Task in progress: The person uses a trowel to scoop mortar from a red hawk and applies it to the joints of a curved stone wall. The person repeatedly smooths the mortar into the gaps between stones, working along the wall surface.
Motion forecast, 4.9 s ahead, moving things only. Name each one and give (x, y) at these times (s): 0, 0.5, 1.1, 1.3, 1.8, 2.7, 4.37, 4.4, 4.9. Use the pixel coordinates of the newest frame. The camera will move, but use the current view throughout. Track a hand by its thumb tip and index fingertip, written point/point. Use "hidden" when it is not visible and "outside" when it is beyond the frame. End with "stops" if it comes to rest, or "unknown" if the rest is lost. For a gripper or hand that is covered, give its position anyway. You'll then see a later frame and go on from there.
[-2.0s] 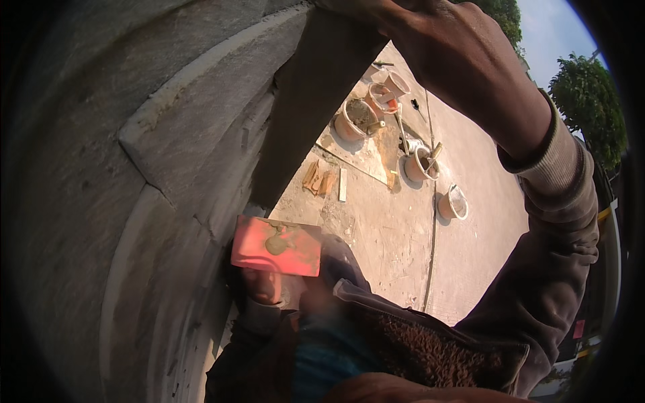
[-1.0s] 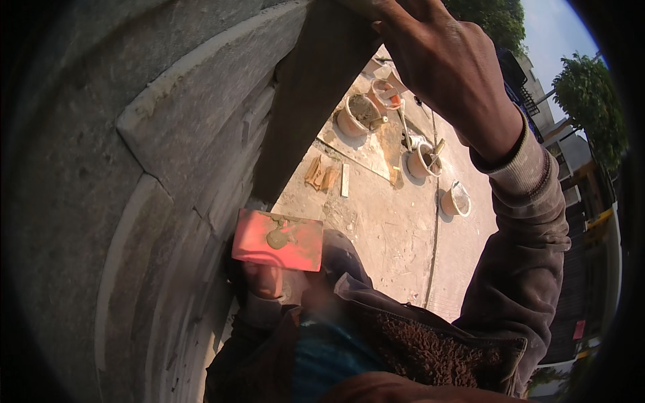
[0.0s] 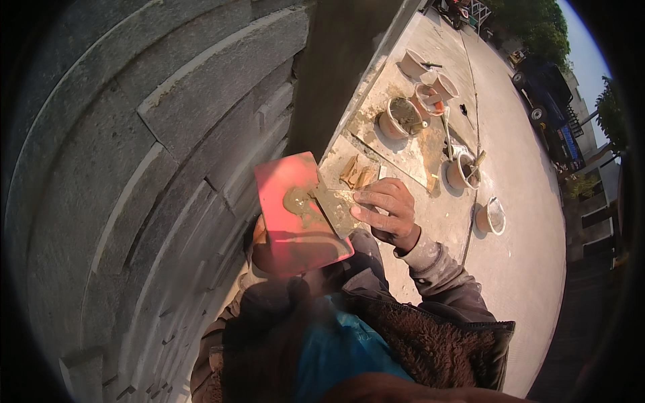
red mortar hawk: (299, 213) (311, 219) (316, 221) (314, 228) (312, 229) hidden hidden hidden hidden
wooden-handled scraper trowel: (345, 210) (347, 203) (411, 63) (398, 19) (375, 11) (382, 10) outside outside outside
left hand: (277, 211)/(308, 200) (307, 215)/(340, 202) (292, 211)/(314, 207) (281, 217)/(303, 210) (285, 225)/(301, 213) unknown
right hand: (360, 213)/(351, 210) (359, 207)/(339, 172) (411, 79)/(446, 38) (413, 38)/outside (403, 4)/outside (411, 2)/outside outside outside outside

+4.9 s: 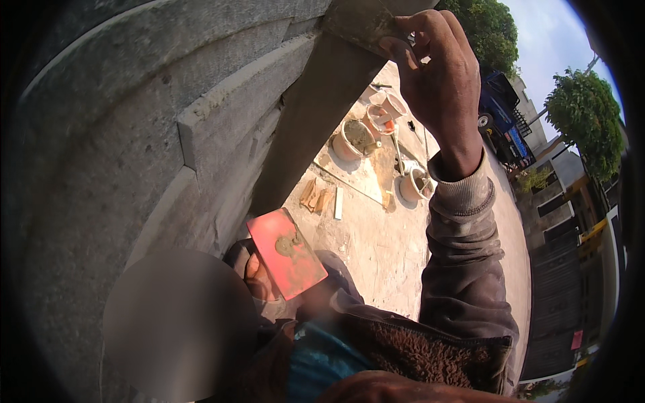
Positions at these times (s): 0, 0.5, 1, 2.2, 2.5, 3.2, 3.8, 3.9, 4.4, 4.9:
red mortar hawk: hidden (286, 252) (284, 249) (279, 250) (269, 252) (270, 268) (268, 270) (263, 272) (269, 266) (268, 267)
wooden-handled scraper trowel: (371, 30) (407, 11) (347, 187) (337, 244) (351, 210) (335, 84) (326, 112) (361, 101) (347, 71) (372, 53)
right hand: (402, 26)/(415, 15) (433, 2)/outside (357, 196)/(361, 178) (347, 254)/(350, 231) (351, 225)/(367, 209) (331, 93)/(349, 94) (327, 120)/(342, 119) (359, 115)/(379, 104) (367, 83)/(369, 67) (396, 40)/(404, 37)

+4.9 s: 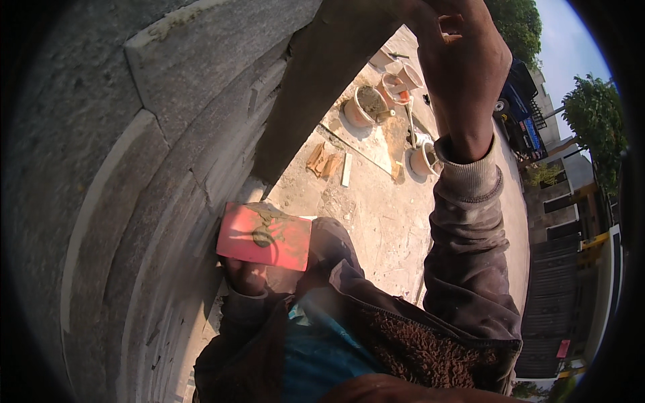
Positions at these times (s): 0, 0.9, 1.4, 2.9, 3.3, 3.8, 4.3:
wooden-handled scraper trowel: (395, 8) (386, 21) (382, 28) (370, 29) (374, 31) (368, 24) (353, 162)
left hand: (251, 249)/(242, 213) (253, 249)/(241, 209) (254, 254)/(240, 212) (253, 250)/(248, 214) (252, 246)/(252, 212) (256, 245)/(248, 206) (235, 233)/(255, 210)
right hand: outside (415, 1)/outside (406, 21)/(411, 12) (402, 19)/(412, 12) (393, 40)/(403, 24) (405, 17)/(410, 14) (359, 156)/(357, 142)

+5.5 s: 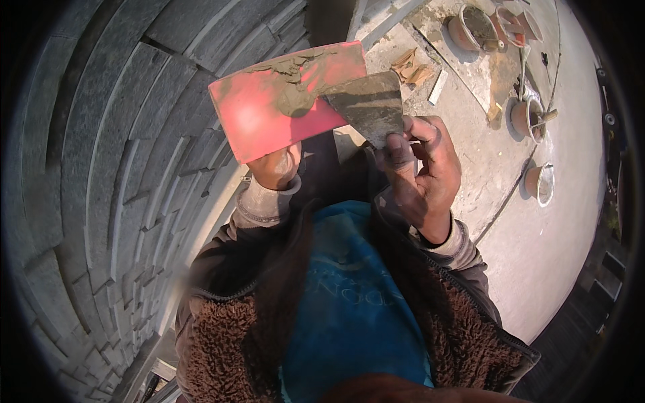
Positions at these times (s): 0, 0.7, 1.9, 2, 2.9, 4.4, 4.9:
red mortar hawk: (290, 100) (280, 127) (273, 145) (275, 144) (280, 138) (273, 111) (271, 127)
wooden-handled scraper trowel: (375, 116) (378, 50) outside outside outside (333, 122) outside
left hand: (285, 137)/(267, 108) (267, 149)/(254, 122) (247, 167)/(251, 135) (250, 167)/(254, 135) (260, 153)/(263, 119) (263, 152)/(244, 109) (256, 147)/(244, 119)
right hand: (386, 139)/(391, 123) (371, 72)/(394, 63) outside outside outside (343, 147)/(352, 137) outside

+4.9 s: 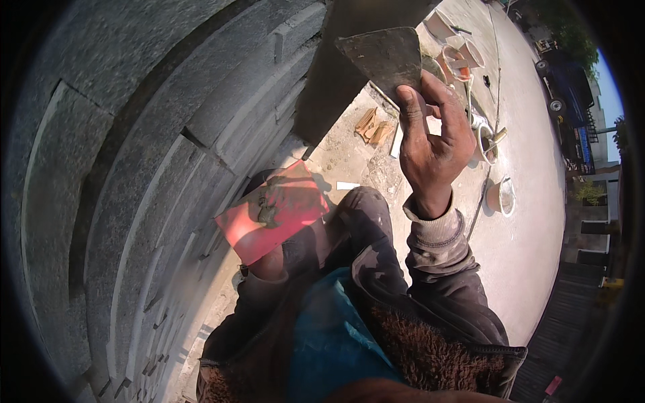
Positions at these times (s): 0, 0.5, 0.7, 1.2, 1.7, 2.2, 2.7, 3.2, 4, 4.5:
wooden-handled scraper trowel: (394, 71) (401, 23) (396, 21) (436, 23) (385, 38) (410, 16) (391, 24) (375, 32) (384, 45) (407, 22)
right hand: (401, 90)/(412, 74) (422, 27)/outside (421, 15)/outside (428, 39)/(449, 19) (401, 53)/(400, 41) (415, 22)/(421, 10) (403, 36)/(409, 21) (393, 45)/(396, 28) (398, 57)/(404, 46) (408, 35)/(420, 24)

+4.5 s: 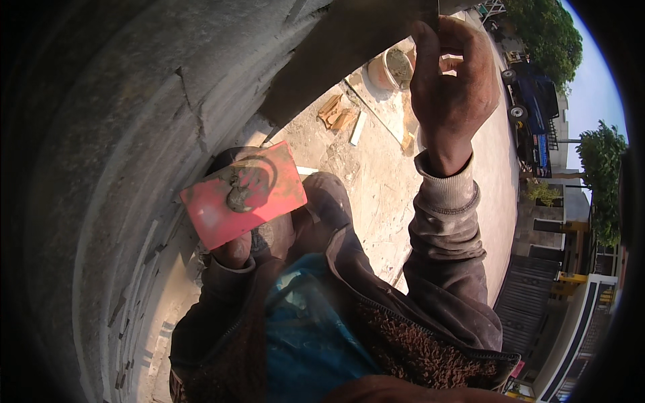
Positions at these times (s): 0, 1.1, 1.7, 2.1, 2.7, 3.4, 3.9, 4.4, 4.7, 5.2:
red mortar hawk: (244, 194) hidden (245, 192) (247, 194) (286, 201) (272, 179) (277, 183) (275, 193) (294, 193) (315, 205)
wooden-handled scraper trowel: (417, 15) (385, 25) (372, 38) (457, 35) (319, 190) (356, 189) (374, 174) (325, 184) (381, 159) (339, 189)
right hand: (414, 27)/(431, 20) (391, 37)/(406, 30) (383, 52)/(395, 43) (447, 53)/(462, 47) (329, 190)/(328, 177) (363, 189)/(354, 167) (391, 190)/(359, 165) (339, 202)/(335, 176) (367, 173)/(375, 161) (351, 198)/(347, 184)

